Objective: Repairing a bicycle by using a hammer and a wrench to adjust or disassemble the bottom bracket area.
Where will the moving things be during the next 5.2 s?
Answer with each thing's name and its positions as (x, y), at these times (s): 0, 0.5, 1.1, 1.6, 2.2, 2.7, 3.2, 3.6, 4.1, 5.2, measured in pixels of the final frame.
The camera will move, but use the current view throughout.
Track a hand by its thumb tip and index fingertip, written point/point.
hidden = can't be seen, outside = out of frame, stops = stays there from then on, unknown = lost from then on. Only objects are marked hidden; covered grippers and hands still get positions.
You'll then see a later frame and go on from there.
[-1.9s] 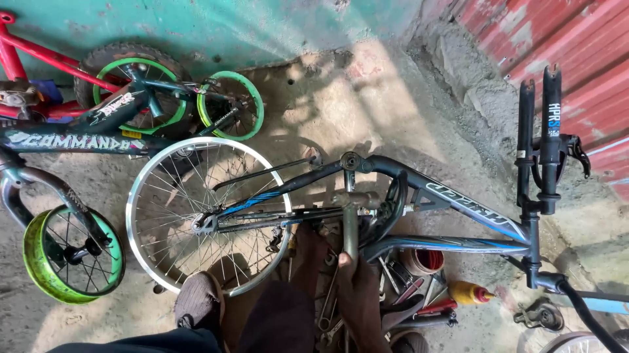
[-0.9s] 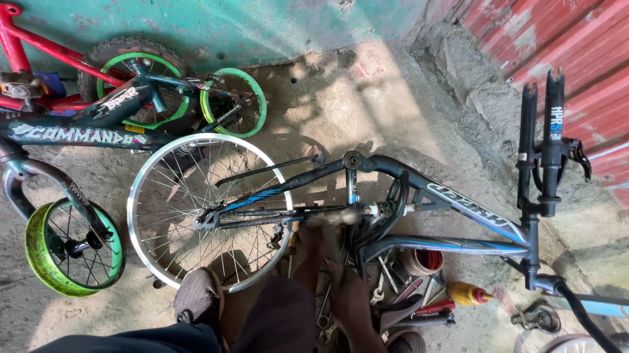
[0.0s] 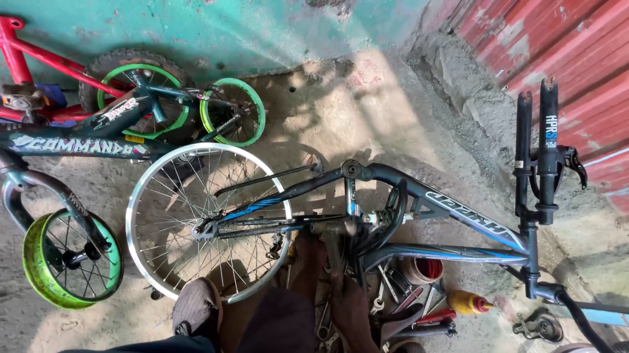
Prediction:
metal-headed hammer: (333, 244) (334, 235) (443, 220) (358, 240) (338, 238) (359, 235) (324, 269) hidden hidden hidden
pale metal lever arm with dark round end: hidden hidden hidden hidden hidden hidden hidden (330, 261) (356, 257) (382, 260)
thin silver metal rod tool: hidden hidden hidden hidden hidden hidden hidden hidden (373, 224) (404, 238)
left hand: (321, 236)/(313, 240) (320, 242)/(319, 237) (321, 234)/(309, 233) (321, 242)/(317, 237) (326, 238)/(317, 236) (321, 232)/(313, 230) (307, 240)/(304, 238) (331, 241)/(338, 246) (365, 221)/(369, 231) (386, 247)/(378, 247)
right hand: (335, 273)/(335, 297) (336, 267)/(334, 282) (393, 255)/(373, 253) (353, 264)/(344, 282) (337, 269)/(337, 277) (348, 268)/(346, 262) (325, 307)/(325, 310) (331, 306)/(334, 320) (399, 273)/(391, 206) (402, 253)/(424, 207)

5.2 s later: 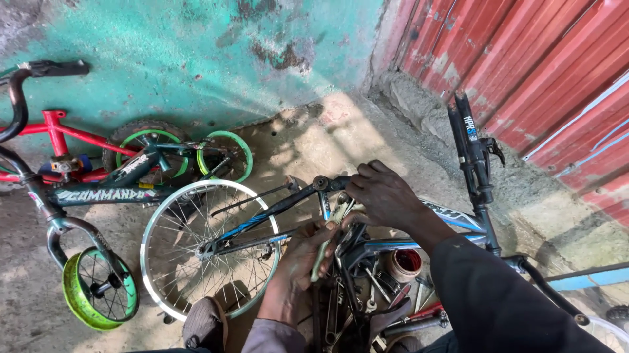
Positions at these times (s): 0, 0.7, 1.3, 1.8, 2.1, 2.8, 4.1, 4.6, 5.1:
pale metal lever arm with dark round end: (330, 233) (347, 205) (351, 210) (355, 221) (360, 212) (346, 201) (331, 203) (336, 203) (340, 213)
thin silver metal rod tool: (344, 214) (351, 205) (357, 197) (359, 185) (360, 178) (362, 164) hidden hidden (365, 237)
left hand: (329, 222)/(329, 226) (355, 228)/(353, 234) (332, 227)/(340, 234) (350, 237)/(361, 247) (360, 233)/(356, 245) (355, 220)/(351, 220) (336, 218)/(359, 225) (335, 226)/(357, 227) (328, 218)/(330, 243)
right hand: (344, 225)/(354, 189) (362, 209)/(372, 174) (359, 221)/(365, 176) (366, 227)/(369, 181) (371, 231)/(368, 177) (379, 143)/(373, 131) (364, 179)/(351, 201) (358, 224)/(356, 241) (358, 208)/(358, 204)

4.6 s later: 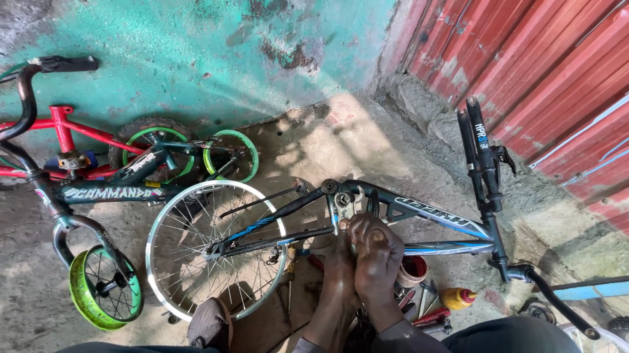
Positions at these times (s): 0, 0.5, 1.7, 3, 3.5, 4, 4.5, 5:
pale metal lever arm with dark round end: (344, 209) (348, 220) (347, 190) (333, 191) (317, 189) (333, 189) (328, 211) (346, 209)
thin silver metal rod tool: hidden (374, 246) hidden hidden (297, 220) (365, 186) (440, 148) (414, 180)
left hand: (341, 232)/(362, 233) (336, 225)/(336, 249) (325, 202)/(338, 224) (326, 201)/(345, 232) (324, 203)/(344, 235) (324, 205)/(346, 237) (310, 219)/(338, 249) (333, 215)/(346, 226)
right hand: (370, 234)/(367, 251) (368, 217)/(367, 212) (322, 173)/(334, 202) (307, 192)/(329, 181) (312, 223)/(331, 189) (321, 227)/(336, 189) (435, 138)/(419, 144) (351, 174)/(351, 196)

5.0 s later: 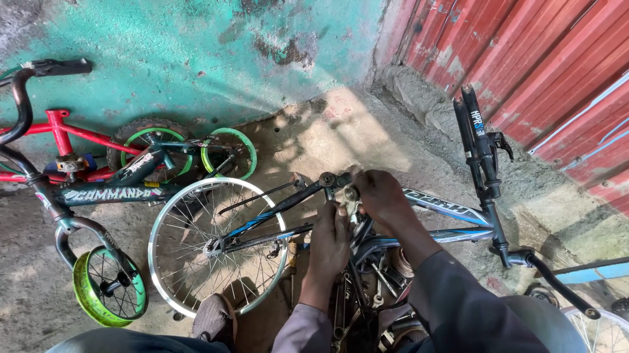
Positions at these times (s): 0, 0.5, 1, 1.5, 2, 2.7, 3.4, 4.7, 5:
pale metal lever arm with dark round end: (347, 203) (347, 204) (345, 207) (337, 203) (335, 217) (336, 204) (332, 202) (314, 205) (334, 208)
thin silver metal rod tool: (414, 172) (390, 203) (367, 232) hidden hidden hidden hidden (378, 237) (390, 240)
left hand: (334, 210)/(348, 220) (329, 201)/(350, 227) (323, 203)/(345, 216) (337, 201)/(346, 201) (317, 199)/(338, 193) (331, 204)/(338, 196) (331, 202)/(335, 187) (293, 187)/(309, 199) (309, 194)/(325, 197)
right hand: (351, 168)/(352, 190) (368, 159)/(353, 183) (355, 170)/(351, 187) (359, 173)/(354, 178) (341, 188)/(341, 196) (338, 177)/(334, 190) (333, 173)/(331, 189) (321, 186)/(331, 210) (336, 175)/(341, 204)

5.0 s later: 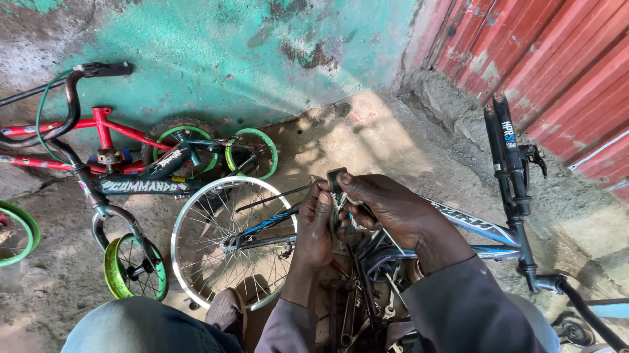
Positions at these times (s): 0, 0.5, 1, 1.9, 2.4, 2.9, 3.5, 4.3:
pale metal lever arm with dark round end: (338, 204) (352, 201) (366, 192) (337, 216) (348, 214) (346, 205) (351, 208) (343, 213)
thin silver metal rod tool: (390, 238) (401, 236) (411, 234) (397, 252) (404, 262) hidden hidden (403, 244)
left hand: (316, 189)/(332, 193) (334, 182)/(353, 183) (368, 201)/(369, 183) (339, 222)/(343, 206) (334, 217)/(347, 196) (334, 213)/(352, 198) (339, 214)/(359, 218) (360, 210)/(361, 224)
right hand: (340, 171)/(345, 200) (351, 165)/(357, 194) (385, 152)/(373, 182) (354, 203)/(345, 209) (350, 202)/(350, 225) (359, 195)/(354, 214) (360, 193)/(364, 224) (395, 181)/(356, 202)

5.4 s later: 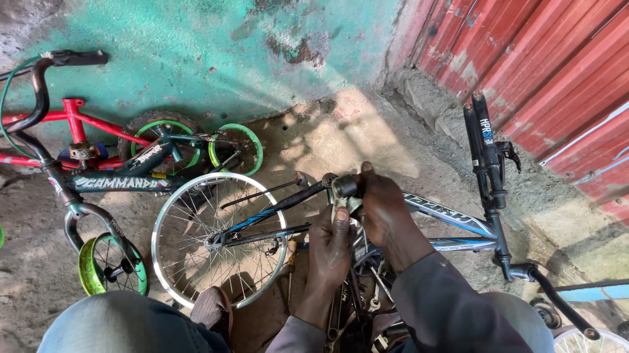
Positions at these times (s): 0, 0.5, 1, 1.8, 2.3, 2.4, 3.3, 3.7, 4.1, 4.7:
pale metal lever arm with dark round end: (343, 203) (336, 201) (338, 208) (339, 215) (349, 217) (347, 216) (351, 201) (333, 199) (340, 198) (336, 191)
left hand: (335, 207)/(351, 230) (345, 200)/(339, 207) (355, 206)/(347, 209) (349, 213)/(351, 208) (368, 216)/(365, 214) (366, 215)/(363, 212) (362, 205)/(358, 206) (353, 198)/(344, 202) (352, 210)/(334, 195) (343, 209)/(345, 213)
right hand: (369, 162)/(351, 181) (373, 164)/(348, 175) (365, 148)/(332, 186) (345, 164)/(328, 187) (357, 160)/(336, 201) (356, 161)/(333, 201) (376, 149)/(341, 190) (319, 194)/(328, 196) (329, 178)/(343, 184) (347, 138)/(342, 166)

